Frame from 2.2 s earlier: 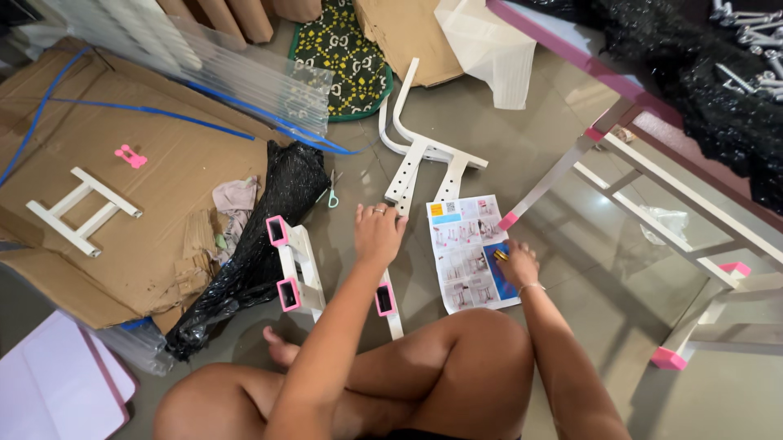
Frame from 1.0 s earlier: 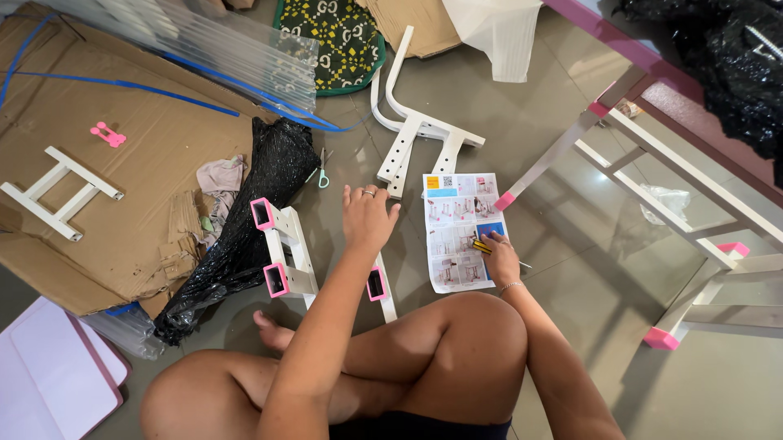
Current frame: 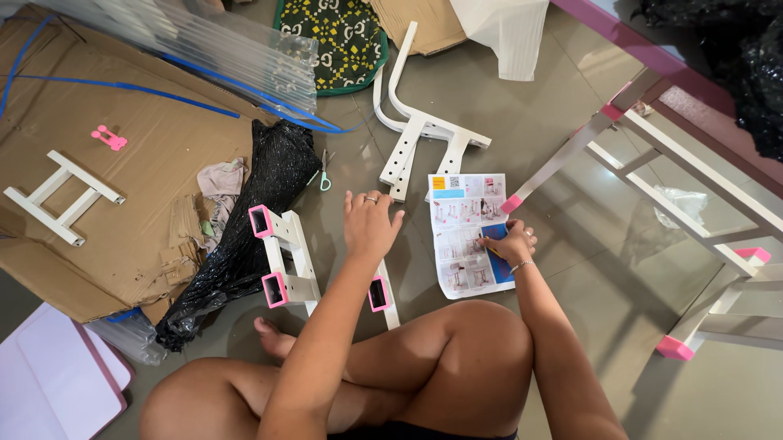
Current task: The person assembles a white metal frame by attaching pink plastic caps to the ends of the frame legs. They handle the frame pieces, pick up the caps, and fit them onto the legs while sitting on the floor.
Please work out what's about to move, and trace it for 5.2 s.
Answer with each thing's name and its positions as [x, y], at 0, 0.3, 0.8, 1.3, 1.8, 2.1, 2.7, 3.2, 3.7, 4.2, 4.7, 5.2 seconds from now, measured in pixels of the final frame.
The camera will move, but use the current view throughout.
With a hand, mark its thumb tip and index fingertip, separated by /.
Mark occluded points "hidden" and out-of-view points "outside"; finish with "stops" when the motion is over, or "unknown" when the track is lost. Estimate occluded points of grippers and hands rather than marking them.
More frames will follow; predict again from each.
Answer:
printed instruction sheet: [471, 235] [473, 234] [461, 241] [463, 226] [462, 227] [466, 222] [463, 233] [455, 235] [444, 229] [443, 238] stops
yellow and black screwdriver: [486, 242] [489, 241] [478, 252] [480, 267] stops
white leg frame with pink collars: [380, 284] [380, 284] [380, 284] [380, 284] [380, 284] [380, 284] [380, 284] [380, 284] [380, 284] [380, 284] [372, 253] [357, 241]
left hand: [400, 213]/[390, 202] [400, 213]/[389, 202] [400, 213]/[389, 202] [400, 212]/[389, 202] [422, 200]/[413, 188] [447, 174]/[448, 170] [447, 191]/[446, 181] [434, 192]/[436, 185] [418, 253]/[419, 239] [412, 290]/[413, 278] [405, 288]/[411, 277] [381, 269]/[391, 259]
right hand: [479, 244]/[511, 225] [476, 249]/[504, 227] [470, 258]/[483, 243] [482, 240]/[508, 227] [499, 215]/[525, 206] [548, 151]/[584, 141] [544, 165]/[576, 153] [501, 184]/[531, 174] [469, 257]/[471, 223] [469, 260]/[463, 229] stops

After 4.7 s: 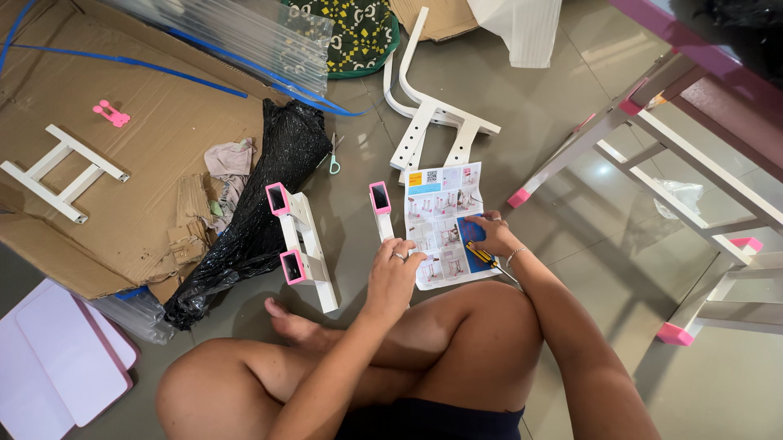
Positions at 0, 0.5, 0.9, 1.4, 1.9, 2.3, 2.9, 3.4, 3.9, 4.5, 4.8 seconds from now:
white leg frame with pink collars: [385, 230] [371, 216] [370, 214] [420, 171] stops
left hand: [415, 266]/[422, 256] [392, 247]/[402, 237] [408, 251]/[410, 238] [527, 235]/[542, 214] outside outside outside outside outside outside outside
right hand: [472, 249]/[466, 219] [471, 249]/[467, 219] [469, 244]/[470, 212] [612, 226]/[641, 199] outside outside outside outside outside outside outside

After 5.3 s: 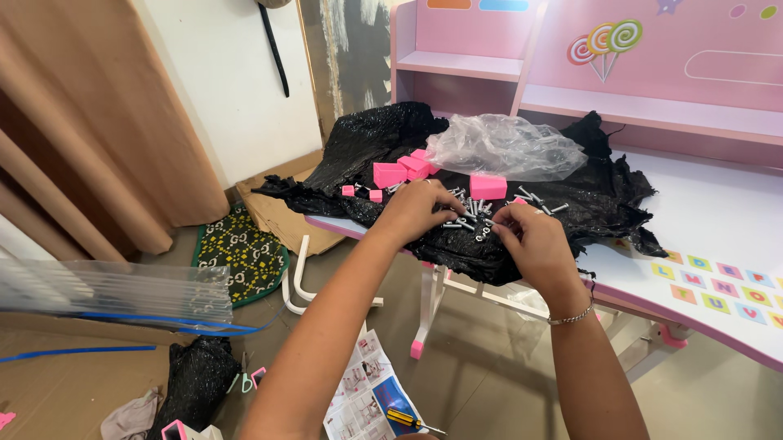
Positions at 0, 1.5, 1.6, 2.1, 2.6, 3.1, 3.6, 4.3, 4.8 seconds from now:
left hand: [456, 219]/[461, 211] [448, 233]/[442, 227] [448, 235]/[440, 224] [450, 239]/[446, 216] [448, 236]/[453, 219] [441, 235]/[440, 224] [445, 234]/[441, 225] [438, 222]/[435, 217] [457, 199]/[459, 190]
right hand: [495, 228]/[498, 220] [494, 229]/[495, 216] [494, 229]/[494, 217] [492, 231]/[494, 221] [485, 229]/[487, 219] [464, 238]/[467, 230] [476, 229]/[471, 220] [496, 230]/[497, 212] [498, 233]/[497, 221]

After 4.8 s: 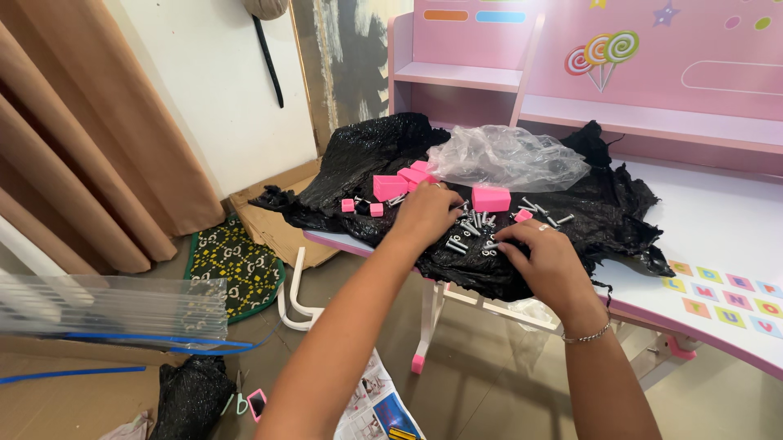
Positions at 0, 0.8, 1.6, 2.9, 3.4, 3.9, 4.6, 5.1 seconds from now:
large pink plastic cap: [491, 199] [491, 199] [491, 199] [491, 199] [491, 199] [491, 199] [491, 199] [457, 176]
left hand: [459, 213]/[460, 205] [446, 205]/[449, 193] [453, 200]/[454, 182] [465, 207]/[473, 190] [471, 220]/[474, 203] [479, 220]/[484, 193] [443, 201]/[453, 192] [419, 181]/[432, 172]
right hand: [501, 248]/[500, 236] [496, 227]/[487, 216] [484, 211]/[481, 202] [495, 208]/[493, 201] [501, 205]/[499, 199] [501, 205]/[499, 197] [481, 232]/[480, 214] [459, 201]/[449, 195]

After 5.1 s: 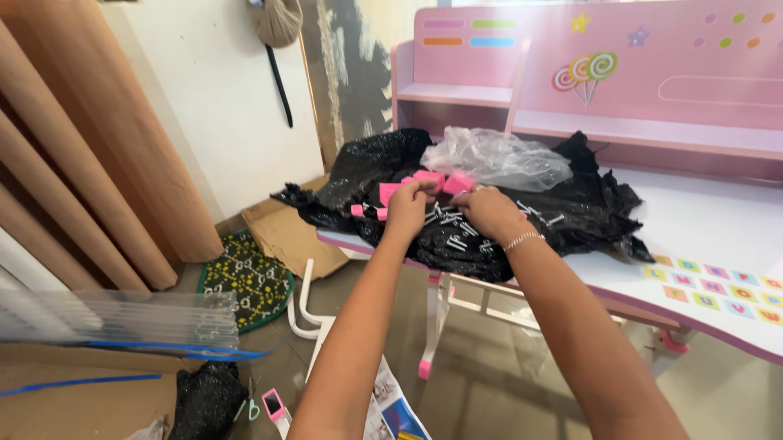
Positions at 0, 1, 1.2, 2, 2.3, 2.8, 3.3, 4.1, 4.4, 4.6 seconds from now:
white leg frame with pink collars: [279, 418] [279, 418] [279, 418] [279, 418] outside outside outside stops
curved white frame with holes: [323, 320] [323, 320] [323, 320] [323, 320] [323, 320] [323, 320] [323, 320] [341, 312] [348, 310] [351, 314]
left hand: [423, 191]/[435, 183] outside outside outside outside outside outside outside stops
right hand: [461, 209]/[451, 204] [370, 384]/[367, 378] [369, 396]/[368, 393] [359, 426]/[358, 418] outside outside [338, 393]/[338, 382] [330, 356]/[350, 337] [341, 347]/[357, 337] [343, 359]/[359, 344]

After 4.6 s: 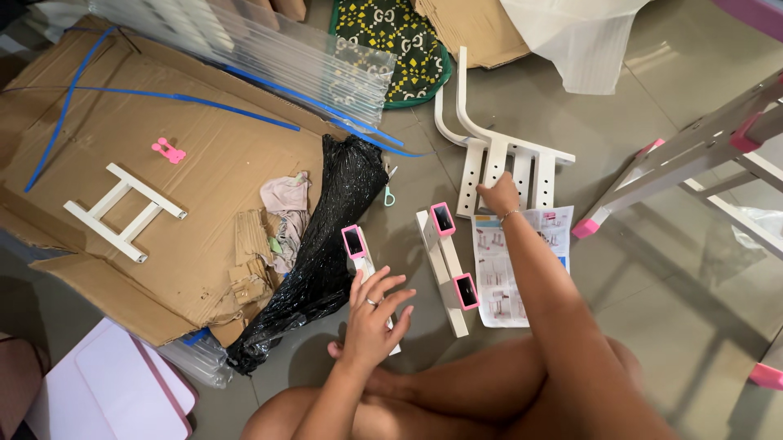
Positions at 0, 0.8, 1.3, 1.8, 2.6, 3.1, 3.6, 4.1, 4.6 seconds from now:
printed instruction sheet: [504, 268] [504, 268] [504, 268] [504, 268] [504, 268] [504, 268] [507, 266] [548, 247] [459, 319]
white leg frame with pink collars: [363, 269] [363, 269] [365, 275] [365, 276] [363, 288] stops
white leg frame with pink collars: [448, 263] [448, 263] [449, 262] [448, 264] [455, 277] [455, 277] [455, 277] [455, 277] hidden
left hand: [408, 310]/[411, 294] [406, 307]/[407, 293] [414, 324]/[411, 305] [408, 321]/[405, 302] [402, 325]/[346, 317] [463, 362]/[466, 354] [463, 359]/[469, 347] [463, 354]/[463, 342] [384, 384]/[369, 314]
right hand: [478, 188]/[500, 180] [495, 188]/[502, 168] [455, 317]/[461, 271] [448, 317]/[455, 275] [449, 321]/[465, 276] [549, 252]/[555, 232] [532, 253]/[557, 236] [611, 249]/[608, 231] [534, 283]/[535, 259]

